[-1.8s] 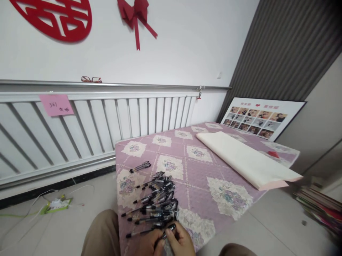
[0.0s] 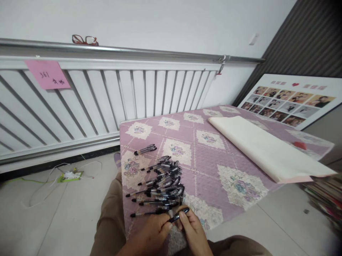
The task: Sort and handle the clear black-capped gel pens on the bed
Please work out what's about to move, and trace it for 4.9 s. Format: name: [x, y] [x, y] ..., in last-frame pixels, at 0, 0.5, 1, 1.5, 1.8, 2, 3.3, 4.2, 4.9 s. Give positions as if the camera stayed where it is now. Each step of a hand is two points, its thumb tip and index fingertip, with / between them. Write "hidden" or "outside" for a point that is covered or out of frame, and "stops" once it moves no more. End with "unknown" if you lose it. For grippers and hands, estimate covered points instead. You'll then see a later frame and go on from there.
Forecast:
clear gel pen with black grip: [170, 220] [167, 221] [162, 221] stops
left hand: [169, 224]/[175, 229] [166, 224]/[172, 231] [162, 225]/[164, 223] [161, 221]/[165, 223] [161, 223]/[164, 223] [161, 223]/[165, 223] [161, 221]/[164, 222] [159, 223]/[168, 216] [157, 225]/[173, 214]
right hand: [181, 210]/[176, 215] [179, 212]/[179, 212] [174, 213]/[175, 219] [172, 214]/[171, 213] [171, 212]/[173, 219] [172, 213]/[171, 213] [171, 212]/[174, 218] [179, 207]/[177, 208] [174, 211]/[172, 210]

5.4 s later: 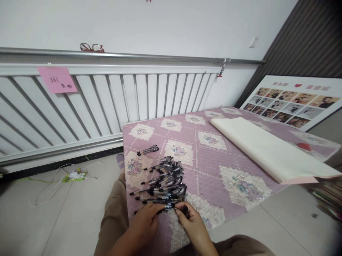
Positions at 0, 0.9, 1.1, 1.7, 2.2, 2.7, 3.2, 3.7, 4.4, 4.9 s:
clear gel pen with black grip: [159, 212] [149, 222] [150, 222] [151, 223] [160, 221] [160, 220] [162, 218] [161, 216] [152, 218] [152, 218]
clear and black pen cap: [185, 211] [185, 208] [184, 213] [183, 211] [180, 217] [173, 216] [172, 215] [171, 213] hidden hidden
left hand: [153, 219]/[165, 207] [155, 222]/[164, 215] [155, 220]/[165, 213] [159, 222]/[167, 216] [155, 222]/[161, 219] [156, 218]/[159, 220] [157, 217]/[160, 219] [157, 216]/[160, 216] [146, 168]/[148, 168] [152, 153]/[149, 151]
right hand: [176, 209]/[175, 208] [183, 206]/[178, 206] [184, 206]/[178, 206] [178, 210]/[176, 206] [178, 218]/[174, 216] [176, 220]/[169, 216] [177, 223]/[169, 211] [177, 219]/[172, 208] [196, 191]/[193, 190] [194, 191]/[192, 190]

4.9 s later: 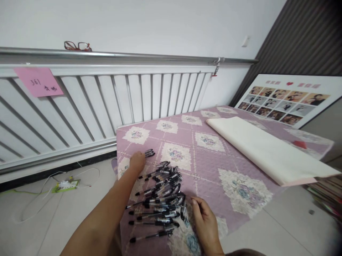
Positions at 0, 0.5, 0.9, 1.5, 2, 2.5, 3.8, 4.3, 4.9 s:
clear gel pen with black grip: [147, 154] [152, 173] [159, 235] [162, 246] [161, 245] [159, 251] [152, 250] [154, 248] [155, 245]
clear and black pen cap: hidden [157, 165] [166, 218] [175, 228] [181, 231] [178, 237] [174, 237] [176, 237] [179, 235]
left hand: [147, 159]/[144, 157] [150, 176]/[152, 178] [160, 234]/[162, 239] [161, 247]/[168, 242] [160, 248]/[167, 248] [162, 249]/[165, 255] [155, 246]/[159, 246] [154, 245]/[159, 243] [153, 243]/[160, 239]
right hand: [193, 201]/[190, 200] [194, 200]/[191, 199] [190, 213]/[187, 208] [171, 230]/[167, 225] [172, 230]/[173, 231] [166, 235]/[168, 244] [162, 236]/[163, 242] [164, 237]/[163, 240] [167, 236]/[166, 233]

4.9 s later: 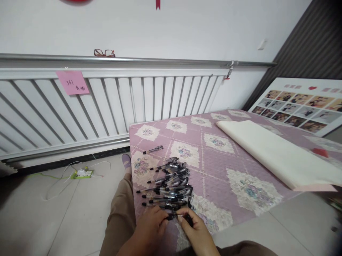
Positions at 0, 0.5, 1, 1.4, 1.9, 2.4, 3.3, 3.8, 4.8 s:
clear gel pen with black grip: [168, 218] [170, 222] [164, 217] [165, 219] [157, 222] [157, 222] [157, 227] [158, 227] hidden
clear and black pen cap: [188, 218] [189, 221] [195, 220] [179, 227] [193, 220] [197, 225] [180, 224] [181, 223] [181, 219]
left hand: [164, 222]/[170, 220] [169, 226]/[176, 223] [167, 219]/[170, 224] [169, 219]/[174, 222] [171, 223]/[174, 225] [171, 225]/[174, 226] [171, 229]/[173, 230] [174, 230]/[174, 233] [172, 221]/[174, 223]
right hand: [178, 215]/[176, 214] [178, 216]/[175, 214] [185, 217]/[183, 215] [178, 229]/[171, 226] [190, 219]/[185, 214] [191, 221]/[188, 217] [183, 225]/[177, 223] [193, 215]/[193, 194] unknown

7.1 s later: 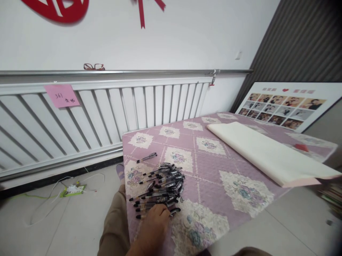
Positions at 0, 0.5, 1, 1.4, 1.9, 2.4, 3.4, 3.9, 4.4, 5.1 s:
clear gel pen with black grip: [147, 158] [147, 158] [147, 158] [147, 158] [150, 158] [162, 196] [174, 223] [168, 222] [166, 222] [165, 222]
clear and black pen cap: hidden hidden [152, 154] [152, 154] [154, 156] [160, 167] [182, 212] [185, 212] [180, 218] [179, 216]
left hand: [166, 216]/[170, 216] [167, 218]/[170, 219] [158, 222]/[164, 216] [141, 168]/[144, 166] [150, 159]/[149, 159] [164, 197]/[164, 198] [174, 226]/[179, 232] [167, 226]/[171, 230] [166, 225]/[169, 230] [164, 226]/[167, 226]

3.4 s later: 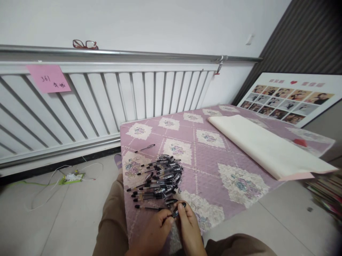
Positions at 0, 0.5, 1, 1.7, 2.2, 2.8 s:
clear gel pen with black grip: [172, 215] [166, 213] [164, 214] [163, 213] [161, 213] [159, 214]
clear and black pen cap: [181, 206] [184, 206] [179, 211] [178, 210] [176, 211] [175, 212]
left hand: [172, 218]/[177, 222] [165, 217]/[169, 220] [164, 215]/[166, 220] [162, 216]/[165, 216] [159, 216]/[162, 215] [157, 215]/[160, 215]
right hand: [179, 202]/[175, 207] [176, 204]/[177, 204] [170, 207]/[172, 214] [169, 206]/[171, 213] [168, 207]/[169, 215] [167, 209]/[169, 217]

